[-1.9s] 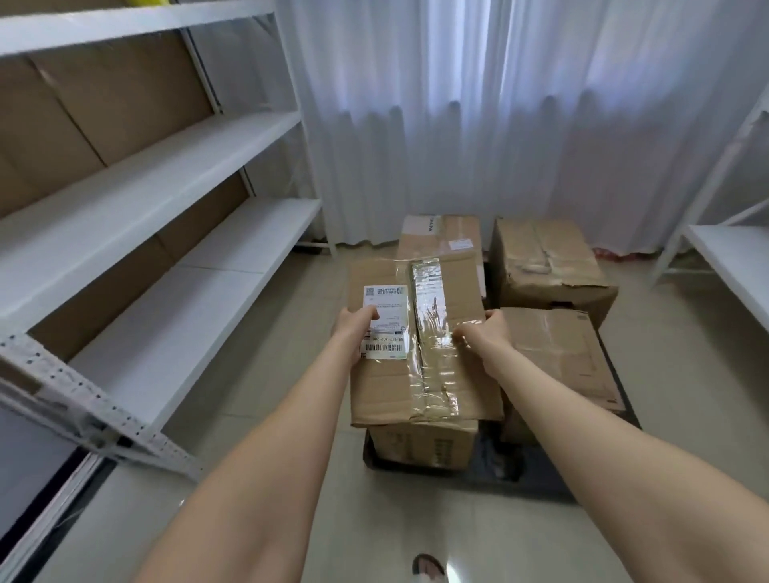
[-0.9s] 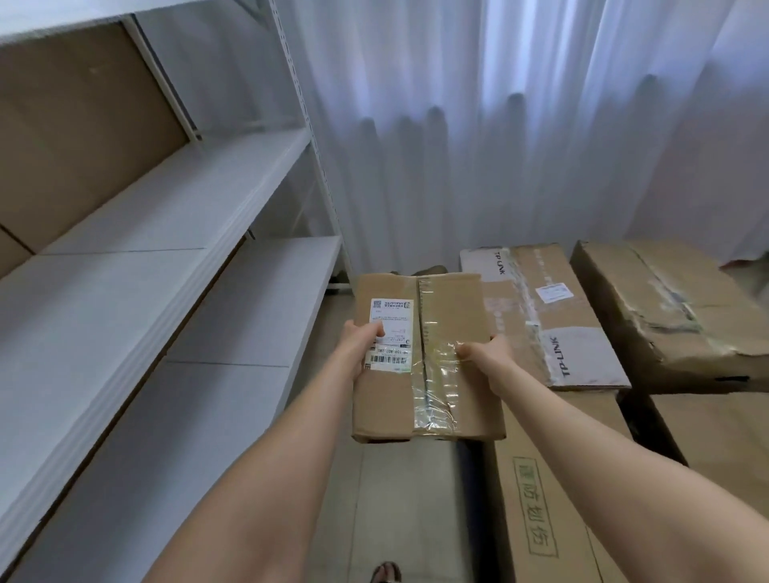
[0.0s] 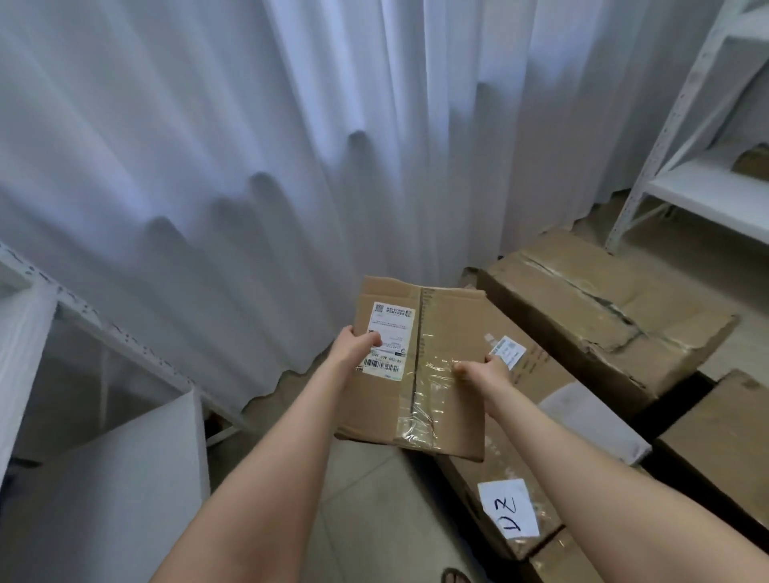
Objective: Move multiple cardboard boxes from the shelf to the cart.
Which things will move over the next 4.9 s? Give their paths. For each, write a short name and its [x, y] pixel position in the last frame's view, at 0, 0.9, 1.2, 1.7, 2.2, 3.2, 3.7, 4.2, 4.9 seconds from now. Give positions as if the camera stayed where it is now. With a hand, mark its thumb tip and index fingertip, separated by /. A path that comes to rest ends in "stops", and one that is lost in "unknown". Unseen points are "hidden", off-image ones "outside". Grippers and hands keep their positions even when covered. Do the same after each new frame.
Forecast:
cardboard box with clear tape and white label: [415, 367] [468, 285] [471, 287] [469, 283] [474, 299] hidden hidden hidden hidden
left hand: [380, 343]/[372, 335] [454, 280]/[455, 275] [456, 283]/[456, 276] [458, 281]/[452, 269] [598, 387]/[599, 351] outside unknown
right hand: [452, 364]/[479, 354] [485, 318]/[510, 328] [484, 321]/[507, 331] [490, 324]/[523, 328] [654, 434]/[710, 443] unknown

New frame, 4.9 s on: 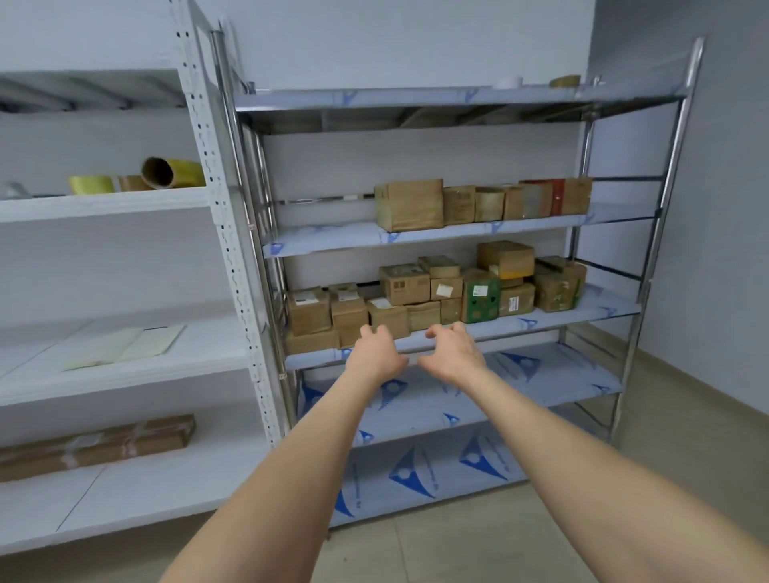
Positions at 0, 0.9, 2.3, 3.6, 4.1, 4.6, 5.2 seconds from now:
cardboard box with yellow tape stripe: [410, 204] [413, 205] [405, 217] [372, 266] [339, 378] outside outside
left hand: [402, 355]/[382, 336] [415, 206]/[403, 197] [419, 198]/[405, 209] [393, 236]/[387, 237] [364, 345]/[360, 349] outside unknown
right hand: [417, 356]/[428, 332] [438, 192]/[450, 168] [443, 198]/[453, 194] [411, 252]/[417, 243] [386, 344]/[375, 331] [340, 559]/[314, 522] outside

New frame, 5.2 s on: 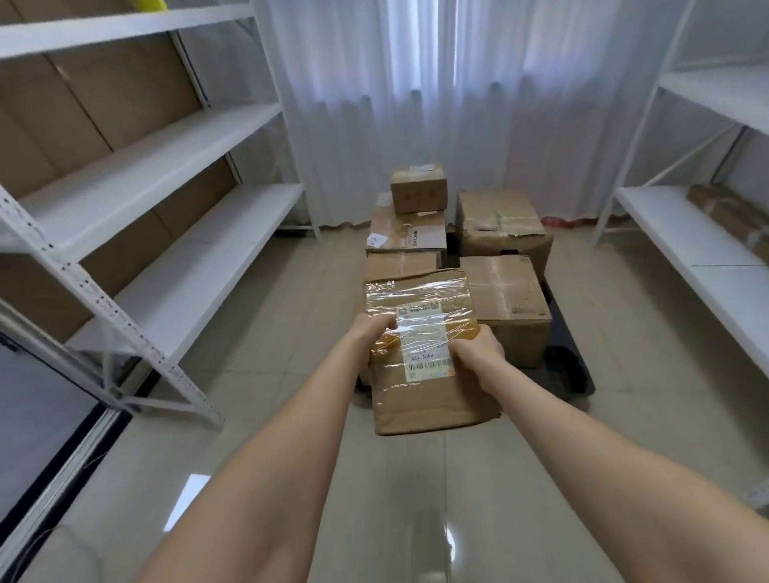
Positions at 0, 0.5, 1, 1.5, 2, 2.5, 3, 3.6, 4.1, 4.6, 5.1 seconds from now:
cardboard box with yellow tape stripe: [429, 352] [358, 287] [328, 238] [339, 206] [382, 193] [419, 206] stops
left hand: [400, 327]/[382, 327] [329, 264]/[328, 265] [305, 212]/[303, 214] [322, 177]/[325, 177] [373, 164]/[376, 166] [417, 183]/[426, 190] [418, 190]/[427, 192] [414, 196]/[421, 196] [410, 195]/[417, 199] [407, 190]/[417, 192] [376, 217]/[393, 220]
right hand: [445, 340]/[465, 332] [372, 277]/[385, 271] [334, 228]/[345, 226] [340, 199]/[351, 204] [382, 190]/[395, 198] [413, 203]/[420, 206] [419, 203]/[429, 208] [418, 200]/[434, 204] [411, 199]/[416, 206] [405, 198]/[418, 206] [368, 234]/[383, 243]

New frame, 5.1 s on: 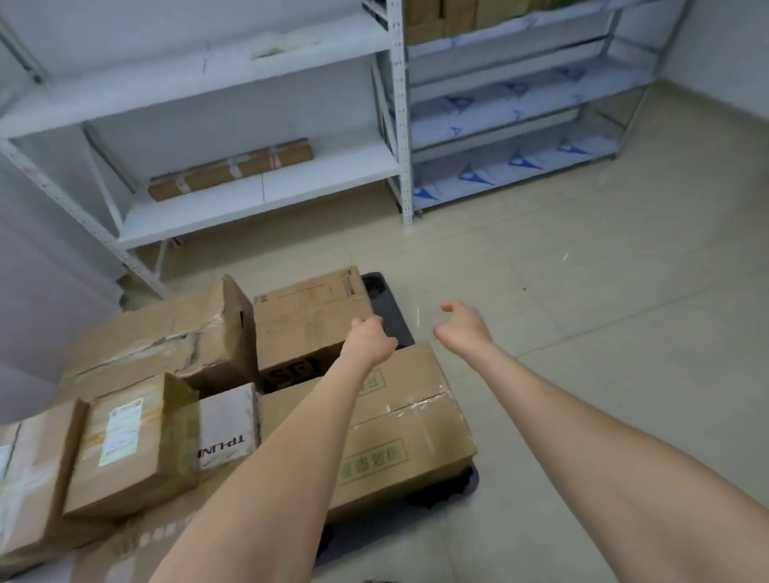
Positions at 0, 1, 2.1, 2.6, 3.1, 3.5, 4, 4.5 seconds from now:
left hand: [388, 338]/[377, 319] [527, 126]/[512, 121] outside outside outside outside outside outside
right hand: [439, 330]/[443, 307] [568, 111]/[562, 102] outside outside outside outside outside outside

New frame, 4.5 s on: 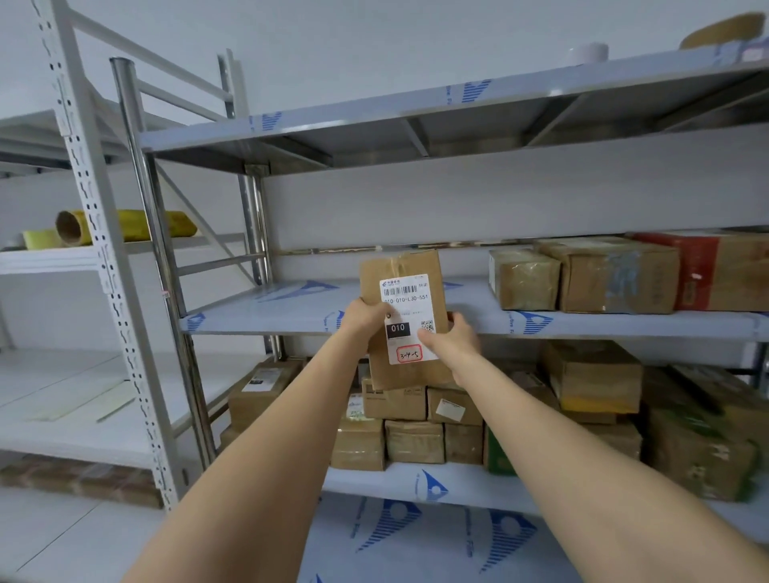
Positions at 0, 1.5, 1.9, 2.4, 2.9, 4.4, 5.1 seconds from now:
small cardboard box with 010 label: [407, 320] outside outside outside outside hidden hidden
left hand: [391, 310]/[382, 306] outside unknown
right hand: [421, 333]/[439, 318] outside outside outside outside unknown

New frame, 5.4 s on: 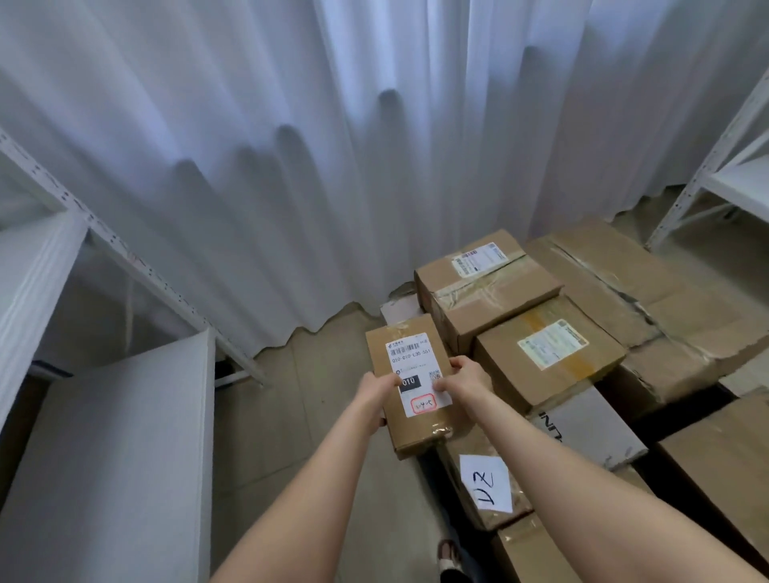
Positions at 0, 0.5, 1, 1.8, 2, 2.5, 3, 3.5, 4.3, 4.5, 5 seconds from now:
small cardboard box with 010 label: [415, 383] [408, 348] [424, 343] [416, 329] [416, 323] [414, 322] [414, 322] [414, 322] hidden hidden hidden
left hand: [401, 382]/[393, 379] [395, 320]/[394, 321] [409, 307]/[409, 308] [410, 322]/[405, 323] [422, 321]/[418, 320] [479, 358]/[471, 353] [723, 566]/[686, 503] outside unknown
right hand: [434, 384]/[448, 362] [426, 319]/[435, 305] [432, 314]/[445, 303] [443, 327]/[456, 316] [463, 330]/[475, 317] [540, 386]/[562, 370] outside unknown

